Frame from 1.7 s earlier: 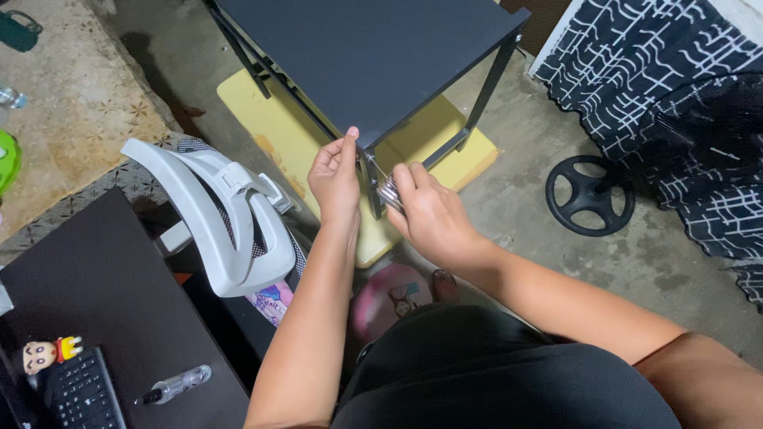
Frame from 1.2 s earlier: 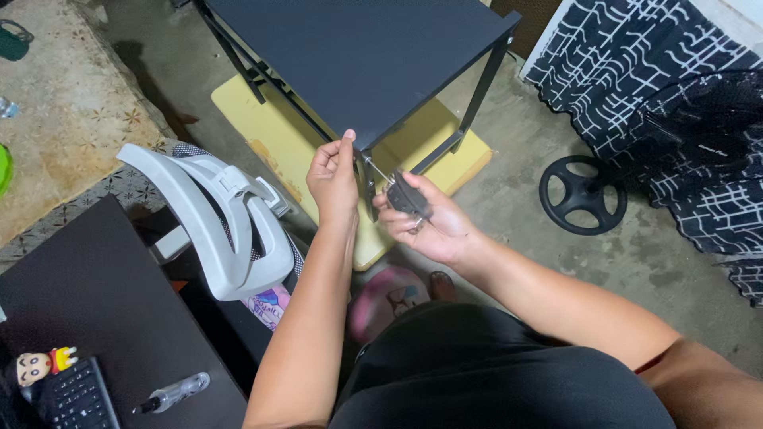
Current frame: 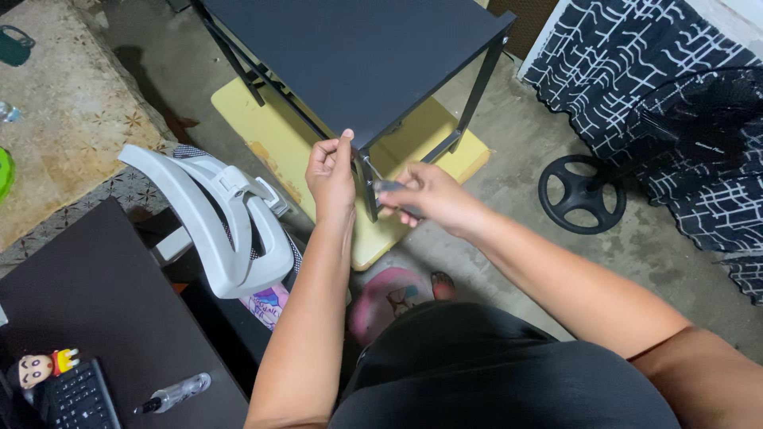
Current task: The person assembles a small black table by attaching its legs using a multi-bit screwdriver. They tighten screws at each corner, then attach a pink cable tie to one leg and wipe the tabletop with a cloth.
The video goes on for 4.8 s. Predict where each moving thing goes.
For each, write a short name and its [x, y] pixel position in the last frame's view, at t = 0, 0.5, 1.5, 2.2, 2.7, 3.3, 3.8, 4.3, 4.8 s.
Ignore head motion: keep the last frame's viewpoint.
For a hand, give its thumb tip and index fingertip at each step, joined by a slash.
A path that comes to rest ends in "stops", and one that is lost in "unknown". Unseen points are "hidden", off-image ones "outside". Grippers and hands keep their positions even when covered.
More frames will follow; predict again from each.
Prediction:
left hand: [346, 134]/[341, 145] [346, 134]/[342, 145] [349, 135]/[353, 146] [350, 135]/[353, 145] [350, 136]/[352, 146] [351, 136]/[352, 147] [348, 160]/[354, 150] [358, 156]/[364, 149] [357, 155]/[361, 142]
right hand: [385, 193]/[395, 189] [394, 171]/[386, 192] [409, 163]/[385, 180] [399, 166]/[383, 195] [380, 193]/[398, 195] [404, 174]/[383, 188] [403, 177]/[389, 193] [409, 177]/[394, 192] [410, 171]/[390, 182]

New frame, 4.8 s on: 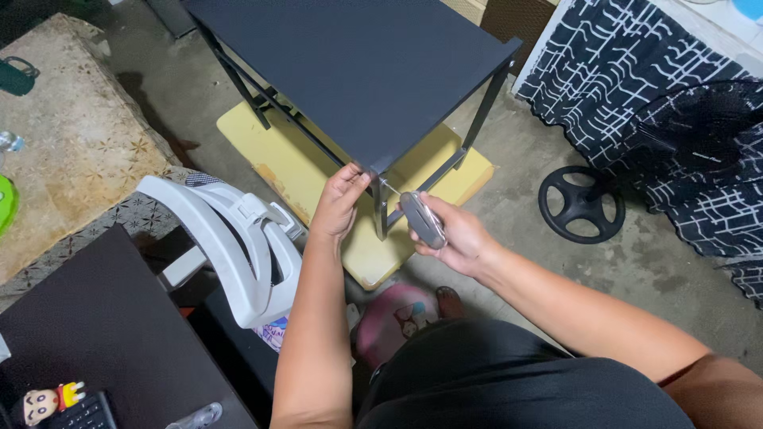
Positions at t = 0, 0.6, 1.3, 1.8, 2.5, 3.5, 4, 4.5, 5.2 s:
left hand: [369, 177]/[372, 163] [370, 178]/[358, 155] [371, 180]/[360, 156] [371, 181]/[360, 153] [370, 182]/[357, 158] [369, 184]/[357, 160] [369, 182]/[354, 155] [368, 185]/[357, 151] [347, 174]/[356, 166]
right hand: [424, 192]/[404, 204] [424, 188]/[409, 211] [406, 209]/[406, 217] [416, 198]/[402, 210] [418, 196]/[404, 211] [407, 192]/[401, 219] [387, 220]/[409, 206] [404, 198]/[389, 226] [407, 199]/[391, 219]

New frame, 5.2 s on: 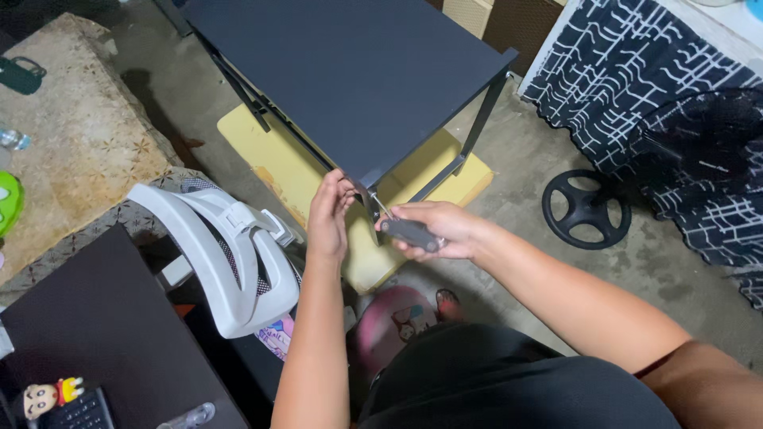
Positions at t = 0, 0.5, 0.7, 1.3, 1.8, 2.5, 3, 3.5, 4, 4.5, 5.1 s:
folding multi-bit screwdriver tool: [411, 234] [471, 206] [503, 162] [566, 79] [557, 78] [554, 81] [571, 79] [544, 127] [557, 41] [428, 89] hidden
left hand: [337, 183]/[347, 174] [435, 170]/[429, 166] [481, 149]/[482, 139] [486, 81]/[480, 79] [480, 83]/[477, 82] [482, 83]/[476, 84] [520, 90]/[497, 90] [555, 137]/[545, 130] [559, 30]/[564, 40] [436, 79]/[428, 90] [410, 90]/[411, 99]
right hand: [396, 209]/[380, 229] [463, 176]/[451, 188] [509, 140]/[493, 143] [561, 80]/[559, 61] [550, 83]/[552, 58] [547, 70]/[537, 68] [549, 84]/[556, 84] [553, 106]/[535, 114] [555, 42]/[551, 27] [511, 13]/outside outside

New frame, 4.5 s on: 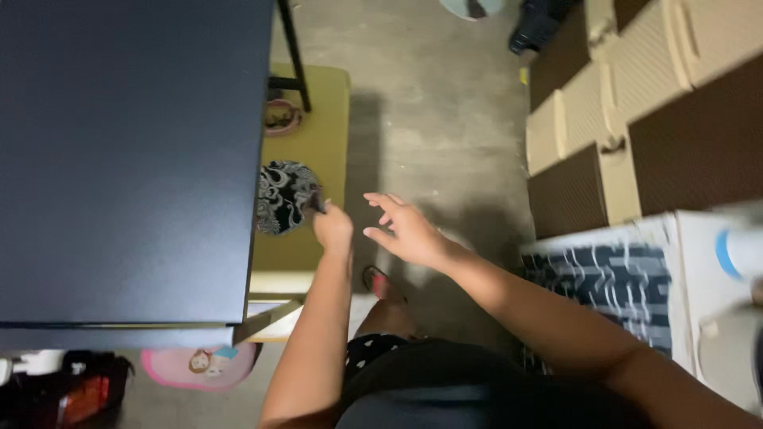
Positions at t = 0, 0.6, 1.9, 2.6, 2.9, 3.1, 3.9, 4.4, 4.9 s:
left hand: [332, 202]/[324, 204] [285, 192]/[284, 200] outside [29, 131]/outside [66, 134]/outside [85, 95]/outside [299, 118]/[293, 125] [300, 123]/[293, 132] [282, 163]/[278, 164]
right hand: [369, 233]/[366, 195] [281, 149]/[268, 138] [13, 80]/outside [64, 31]/outside [114, 33]/outside [111, 8]/outside [339, 125]/[321, 115] [336, 101]/[313, 101] [301, 133]/[295, 136]

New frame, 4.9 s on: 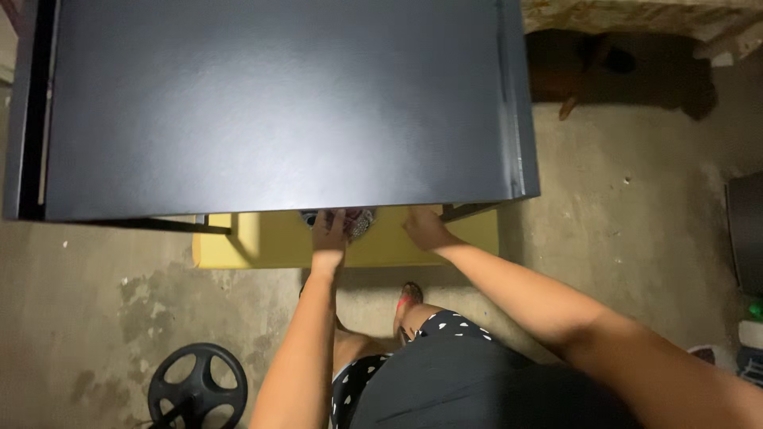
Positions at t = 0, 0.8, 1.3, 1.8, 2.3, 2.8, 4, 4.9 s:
pink braided cord with black loops: hidden [276, 257] [103, 325] outside outside outside outside outside
black S-shaped hook: hidden hidden [148, 316] outside [9, 125] [12, 119] stops
left hand: [342, 209]/[345, 204] [261, 268]/[268, 259] [100, 321]/[129, 314] outside outside [18, 140]/[17, 113] outside outside
right hand: [400, 216]/[401, 208] [316, 258]/[319, 247] [112, 343]/[98, 334] outside outside outside outside outside

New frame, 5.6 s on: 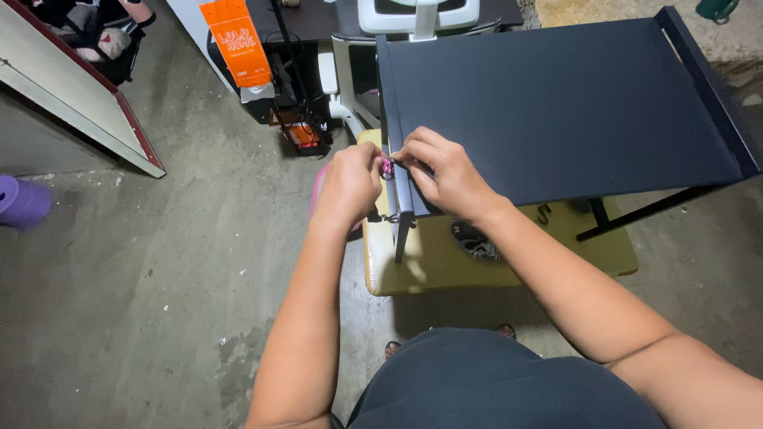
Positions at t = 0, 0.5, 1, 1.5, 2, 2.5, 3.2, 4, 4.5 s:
pink braided cord with black loops: [385, 169] [384, 168] [372, 159] [341, 170] [319, 169] [343, 157] [382, 202] [400, 202] hidden
black S-shaped hook: [393, 161] [393, 160] [392, 170] [392, 173] stops
left hand: [378, 158]/[379, 159] [379, 162]/[385, 155] [374, 150]/[363, 146] [318, 152]/[312, 133] [288, 138]/[289, 116] [353, 180]/[369, 188] [375, 196]/[374, 207] [375, 256]/[365, 256] [491, 271]/[484, 272]
right hand: [408, 163]/[401, 157] [410, 164]/[403, 156] [412, 165]/[403, 158] [414, 170]/[403, 159] [332, 208]/[332, 171] [365, 136]/[364, 115] [399, 165]/[403, 159] [451, 249]/[452, 244] [537, 229]/[533, 225]

